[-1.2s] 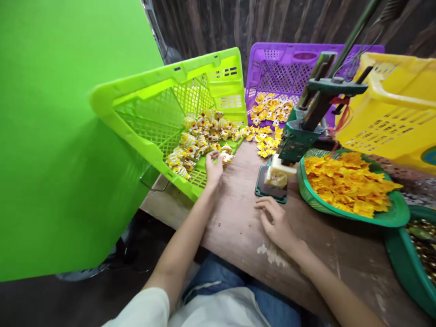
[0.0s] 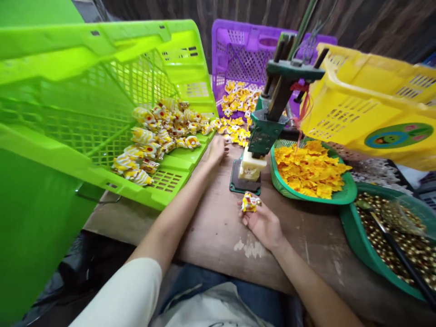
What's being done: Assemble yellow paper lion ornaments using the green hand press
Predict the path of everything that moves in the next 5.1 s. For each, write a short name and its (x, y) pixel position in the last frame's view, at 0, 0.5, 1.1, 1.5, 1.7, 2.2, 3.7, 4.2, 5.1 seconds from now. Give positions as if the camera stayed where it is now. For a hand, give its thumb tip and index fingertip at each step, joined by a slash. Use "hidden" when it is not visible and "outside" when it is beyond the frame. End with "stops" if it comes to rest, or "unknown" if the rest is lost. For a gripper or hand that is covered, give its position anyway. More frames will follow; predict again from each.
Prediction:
yellow and white striped lion body: (250, 203) (261, 208) (253, 211) (252, 213) (251, 213) (249, 205) (245, 209) (249, 214) (248, 212)
yellow and white lion face piece: hidden (237, 189) (247, 198) (247, 199) (247, 199) (244, 191) (248, 194) stops
left hand: (225, 136)/(228, 142) (234, 172)/(243, 177) (244, 188)/(248, 190) (244, 189)/(249, 191) (244, 190)/(249, 192) (239, 183)/(245, 182) (243, 184)/(255, 187) (245, 197)/(254, 188) (243, 196)/(252, 187)
right hand: (256, 202)/(248, 195) (249, 216)/(261, 197) (247, 215)/(250, 198) (247, 217)/(248, 201) (244, 218)/(247, 202) (270, 197)/(270, 183) (254, 203)/(262, 189) (252, 204)/(258, 190) (254, 206)/(257, 194)

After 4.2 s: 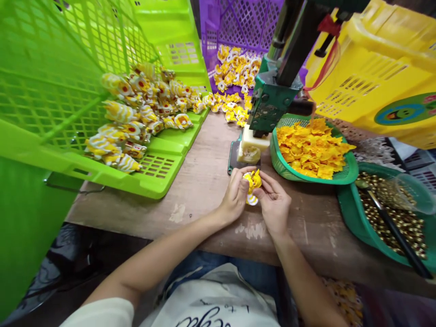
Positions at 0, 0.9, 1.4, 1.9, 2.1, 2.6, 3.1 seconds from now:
yellow and white lion face piece: (248, 180) (247, 179) (247, 180) (247, 180) (248, 182) (247, 186) (257, 181)
yellow lion head back piece: (255, 180) (254, 181) (253, 181) (253, 181) (254, 184) (252, 189) hidden
left hand: (245, 179)/(255, 170) (243, 179)/(252, 168) (242, 178)/(252, 168) (245, 180)/(252, 169) (248, 185)/(254, 171) (248, 193)/(253, 173) (249, 174)/(255, 168)
right hand: (253, 187)/(258, 172) (255, 189)/(257, 176) (251, 190)/(255, 177) (253, 188)/(257, 180) (255, 191)/(258, 184) (253, 197)/(254, 191) (262, 182)/(257, 174)

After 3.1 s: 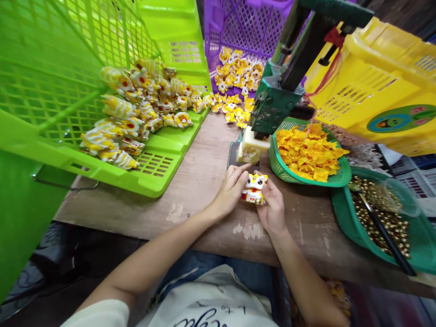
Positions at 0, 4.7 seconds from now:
yellow and white striped lion body: (253, 196) (246, 160)
left hand: (249, 174)/(255, 169) (234, 147)/(238, 140)
right hand: (262, 183)/(256, 175) (273, 159)/(263, 155)

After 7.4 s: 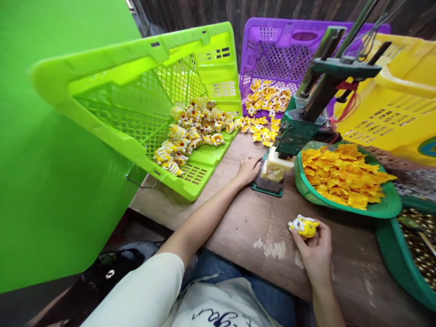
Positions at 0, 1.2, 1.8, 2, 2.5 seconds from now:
yellow and white striped lion body: (296, 226) (293, 227) (292, 226) (292, 225) (314, 226)
yellow and white lion face piece: (305, 224) (302, 225) (301, 225) (301, 225) (323, 226)
yellow lion head back piece: (309, 230) (307, 230) (306, 231) (306, 230) (327, 232)
right hand: (292, 229)/(309, 222) (290, 229)/(308, 223) (290, 229)/(306, 222) (289, 229)/(306, 222) (306, 225)/(328, 225)

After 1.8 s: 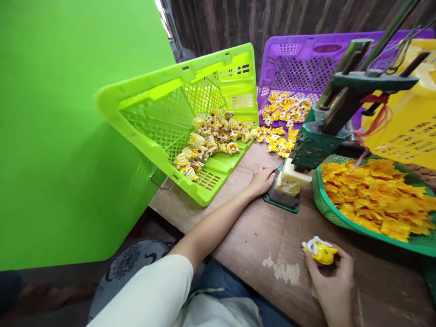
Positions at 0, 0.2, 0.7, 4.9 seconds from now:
yellow and white striped lion body: (309, 247) (309, 247) (336, 252) (372, 269)
yellow and white lion face piece: (320, 248) (320, 247) (348, 254) (382, 259)
yellow lion head back piece: (326, 255) (326, 255) (354, 262) (391, 268)
left hand: (275, 175)/(280, 169) (275, 175)/(280, 169) (274, 173)/(279, 169) (236, 283)/(257, 260)
right hand: (306, 250)/(326, 245) (306, 250)/(326, 245) (326, 249)/(355, 253) unknown

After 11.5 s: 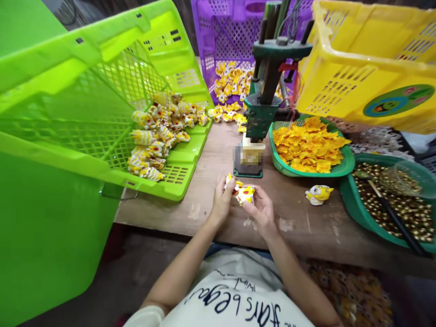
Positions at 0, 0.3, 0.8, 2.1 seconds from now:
yellow and white striped lion body: (246, 194) (248, 197) (255, 204) (253, 219)
yellow and white lion face piece: (232, 183) (243, 185) (244, 190) (249, 196)
left hand: (234, 179)/(236, 179) (232, 177)/(247, 176) (236, 179)/(250, 179) (245, 188)/(255, 185)
right hand: (244, 201)/(242, 186) (251, 201)/(247, 187) (249, 207)/(255, 192) (251, 216)/(252, 203)

